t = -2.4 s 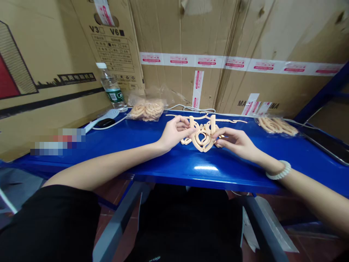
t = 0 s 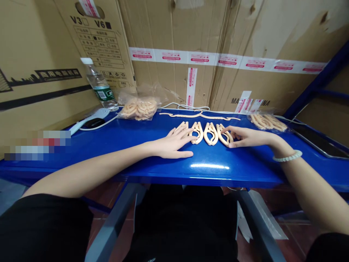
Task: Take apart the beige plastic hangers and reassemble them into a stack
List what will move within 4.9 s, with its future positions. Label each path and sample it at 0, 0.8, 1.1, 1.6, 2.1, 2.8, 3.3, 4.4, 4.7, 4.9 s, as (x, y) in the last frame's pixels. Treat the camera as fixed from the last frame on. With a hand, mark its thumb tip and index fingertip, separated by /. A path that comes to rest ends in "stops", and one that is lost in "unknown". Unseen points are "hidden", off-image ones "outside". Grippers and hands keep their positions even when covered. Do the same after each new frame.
beige folding hanger: (200, 115) (200, 115) (200, 115) (200, 115) (205, 116) (209, 114) (218, 95) (199, 110) (197, 107) (199, 107)
left hand: (193, 156)/(198, 140) (173, 125)/(177, 121) (175, 126)/(178, 122) (175, 126)/(178, 123) (175, 126)/(178, 123) (174, 124)/(177, 120) (174, 119)/(174, 113) (182, 124)/(185, 118) (182, 122)/(183, 115) (181, 121)/(182, 114)
right hand: (227, 146)/(219, 134) (228, 125)/(222, 124) (228, 126)/(222, 125) (226, 124)/(223, 118) (230, 124)/(227, 121) (232, 123)/(232, 124) (242, 113)/(241, 111) (235, 118)/(226, 110) (227, 120)/(227, 110) (229, 118)/(228, 113)

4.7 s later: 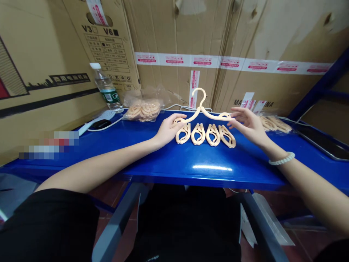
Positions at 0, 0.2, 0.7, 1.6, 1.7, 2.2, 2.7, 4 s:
beige folding hanger: (200, 109) (201, 109) (204, 125) (202, 138) (204, 134) (205, 131) (214, 129) (241, 134)
left hand: (185, 123)/(186, 117) (184, 122)/(185, 116) (181, 118)/(177, 109) (195, 132)/(190, 130) (195, 132)/(193, 129) (198, 136)/(201, 123) (197, 139)/(200, 122) (211, 160)/(212, 140)
right hand: (230, 122)/(229, 111) (232, 119)/(230, 115) (231, 118)/(233, 117) (213, 147)/(203, 135) (213, 145)/(204, 133) (214, 144)/(206, 128) (225, 134)/(215, 126) (220, 154)/(215, 136)

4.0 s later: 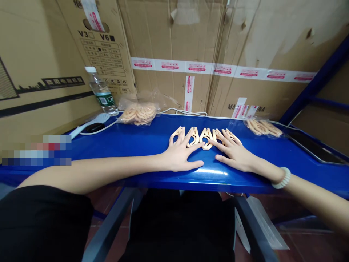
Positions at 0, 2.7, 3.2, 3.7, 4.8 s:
beige folding hanger: (219, 138) (202, 124) stops
beige folding hanger: (232, 138) (213, 125) stops
beige folding hanger: (177, 136) (172, 121) stops
beige folding hanger: (193, 136) (183, 120) stops
beige folding hanger: (206, 138) (190, 123) stops
clear plastic bag: (147, 98) (150, 102) (148, 102) (181, 126) (191, 146)
left hand: (203, 163)/(205, 144) (164, 121)/(165, 113) (164, 118)/(166, 105) (179, 133)/(184, 134) (188, 151)/(184, 147)

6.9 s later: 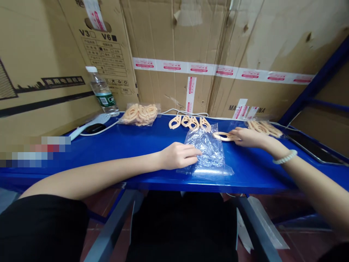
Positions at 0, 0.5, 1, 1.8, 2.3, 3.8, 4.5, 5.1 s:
beige folding hanger: (204, 124) (204, 124) (204, 124) (204, 124) (205, 125) (191, 142) stops
beige folding hanger: (224, 136) (239, 142) (218, 172) (211, 146) stops
beige folding hanger: (193, 124) (193, 124) (193, 124) (193, 124) (193, 124) (193, 124) (194, 123) (214, 119)
left hand: (196, 157)/(195, 159) (198, 158)/(201, 159) (198, 159)/(202, 158) (199, 158)/(202, 158) (196, 157)/(199, 159) (194, 153)/(200, 153) (195, 154)/(200, 156) (195, 155)/(201, 156)
right hand: (235, 140)/(229, 137) (259, 143)/(251, 138) (241, 198)/(215, 190) (215, 161)/(215, 162) (208, 126)/(199, 120) (200, 163)/(194, 160) (199, 125)/(188, 118) (225, 114)/(221, 115)

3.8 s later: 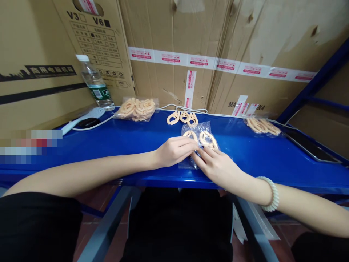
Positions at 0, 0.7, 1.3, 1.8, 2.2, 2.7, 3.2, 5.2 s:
beige folding hanger: (185, 116) (185, 116) (185, 116) (185, 116) (185, 116) (185, 116) (197, 118) (190, 136)
beige folding hanger: (192, 120) (193, 119) (214, 115) (210, 180) (210, 144) stops
right hand: (199, 160)/(192, 157) (198, 121)/(187, 114) (226, 110)/(222, 111) (242, 227)/(213, 217) (216, 157)/(211, 158) (203, 119)/(196, 118) (202, 120)/(196, 118) (180, 118)/(171, 115)

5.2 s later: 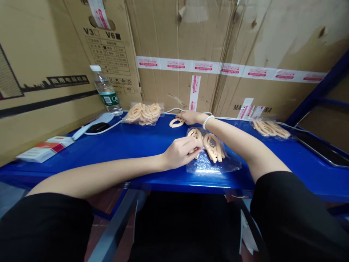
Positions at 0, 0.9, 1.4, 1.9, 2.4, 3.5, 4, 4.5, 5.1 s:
beige folding hanger: (177, 122) (192, 133) (213, 149) (212, 143) (211, 143) (210, 156) stops
beige folding hanger: (195, 138) (195, 138) (195, 138) (195, 138) (195, 138) (191, 155) (190, 155) stops
clear plastic bag: (209, 152) (208, 153) (206, 152) (204, 151) (205, 152) (201, 160) (201, 158) stops
left hand: (200, 149)/(200, 151) (199, 148)/(199, 151) (200, 150)/(201, 153) (199, 150)/(201, 154) (200, 151)/(201, 153) (197, 194)/(201, 185) (189, 173)/(197, 174) (188, 163)/(192, 160) (182, 162)/(189, 161)

